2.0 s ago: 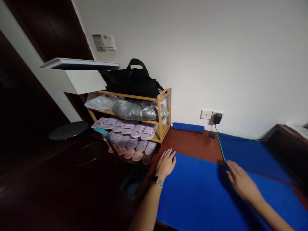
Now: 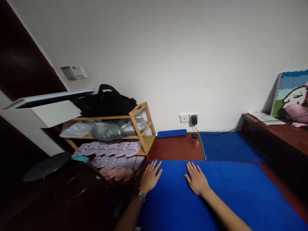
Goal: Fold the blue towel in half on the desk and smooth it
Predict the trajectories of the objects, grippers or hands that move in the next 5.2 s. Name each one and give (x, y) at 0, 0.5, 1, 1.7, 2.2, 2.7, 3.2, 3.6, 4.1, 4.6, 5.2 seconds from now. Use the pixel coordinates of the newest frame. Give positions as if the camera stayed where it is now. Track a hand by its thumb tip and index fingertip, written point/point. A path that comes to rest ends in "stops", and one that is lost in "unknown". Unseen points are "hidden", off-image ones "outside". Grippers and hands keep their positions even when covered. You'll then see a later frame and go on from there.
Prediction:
left hand: (161, 170)/(161, 162) (161, 169)/(161, 161) (161, 169)/(161, 162) (160, 169)/(161, 161) (160, 169)/(161, 161) (160, 169)/(161, 162) (161, 168)/(161, 161) (160, 168)/(161, 161) (160, 189)/(161, 176) stops
right hand: (184, 174)/(185, 164) (250, 174)/(250, 165) (251, 172)/(249, 163) (213, 173)/(215, 163) (254, 176)/(254, 164) (187, 170)/(189, 160) (242, 172)/(244, 164) (252, 172)/(254, 165) (181, 193)/(184, 177) (227, 203)/(228, 187) (279, 214)/(271, 201)

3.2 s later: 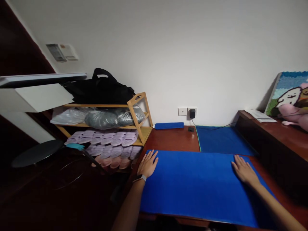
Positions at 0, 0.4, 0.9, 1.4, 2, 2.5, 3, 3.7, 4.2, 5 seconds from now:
left hand: (157, 158)/(157, 152) (157, 158)/(157, 151) (156, 176)/(158, 165) (156, 178)/(156, 166) (155, 177)/(156, 166) (154, 177)/(155, 166) (154, 174)/(156, 165) (228, 167)/(222, 157) (158, 158)/(155, 151) (239, 165)/(229, 154)
right hand: (233, 163)/(235, 156) (241, 163)/(243, 158) (176, 180)/(180, 166) (217, 189)/(219, 176) (259, 198)/(254, 188) (238, 162)/(239, 155) (240, 162)/(240, 155) (240, 163)/(239, 155) (240, 165)/(240, 157) (240, 162)/(240, 155)

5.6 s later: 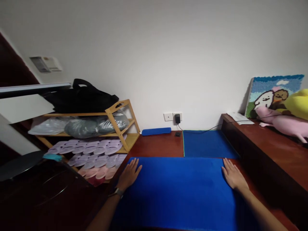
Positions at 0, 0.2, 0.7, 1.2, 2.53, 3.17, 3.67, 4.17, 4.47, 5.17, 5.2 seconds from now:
left hand: (142, 167)/(141, 161) (137, 168)/(136, 161) (137, 168)/(136, 160) (137, 168)/(136, 160) (137, 167)/(138, 160) (130, 197)/(135, 182) (131, 195)/(135, 181) (130, 197)/(135, 182) (135, 173)/(136, 166) (137, 166)/(137, 158) (138, 166)/(137, 158)
right hand: (222, 168)/(223, 160) (224, 169)/(224, 161) (152, 170)/(158, 160) (221, 169)/(223, 161) (223, 168)/(226, 161) (148, 197)/(155, 182) unknown

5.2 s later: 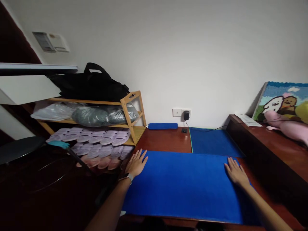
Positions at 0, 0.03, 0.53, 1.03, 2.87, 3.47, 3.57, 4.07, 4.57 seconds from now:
large bright blue towel with white tag: (185, 184) (185, 184) (185, 184) (185, 184) (178, 181) (153, 186) (154, 186) (156, 185) (158, 196)
left hand: (147, 158)/(146, 151) (147, 158)/(146, 151) (147, 157)/(146, 150) (146, 157)/(146, 150) (186, 209)/(189, 206) (107, 219)/(109, 216) (110, 218)/(110, 215) (111, 219)/(115, 215) (103, 217)/(109, 208)
right hand: (224, 166)/(227, 159) (228, 166)/(230, 159) (233, 165)/(235, 159) (237, 163)/(234, 158) (195, 143)/(193, 138) (140, 153)/(137, 154) (140, 155)/(137, 156) (140, 156)/(139, 156) (171, 148)/(171, 147)

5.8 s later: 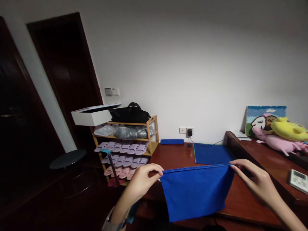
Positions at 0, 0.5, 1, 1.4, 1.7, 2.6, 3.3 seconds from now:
large bright blue towel with white tag: (196, 191) (211, 210) (200, 182) (178, 180) (178, 180) (180, 179) (181, 176)
left hand: (161, 173)/(163, 177) (170, 177)/(171, 179) (172, 184)/(176, 183) (156, 194)/(156, 195) (156, 192)/(156, 193) (153, 197)/(153, 197) (192, 169)/(191, 164)
right hand: (235, 169)/(231, 165) (253, 180)/(249, 171) (198, 143)/(196, 142) (175, 176)/(171, 174) (197, 197)/(198, 187) (196, 170)/(199, 165) (197, 171)/(199, 165)

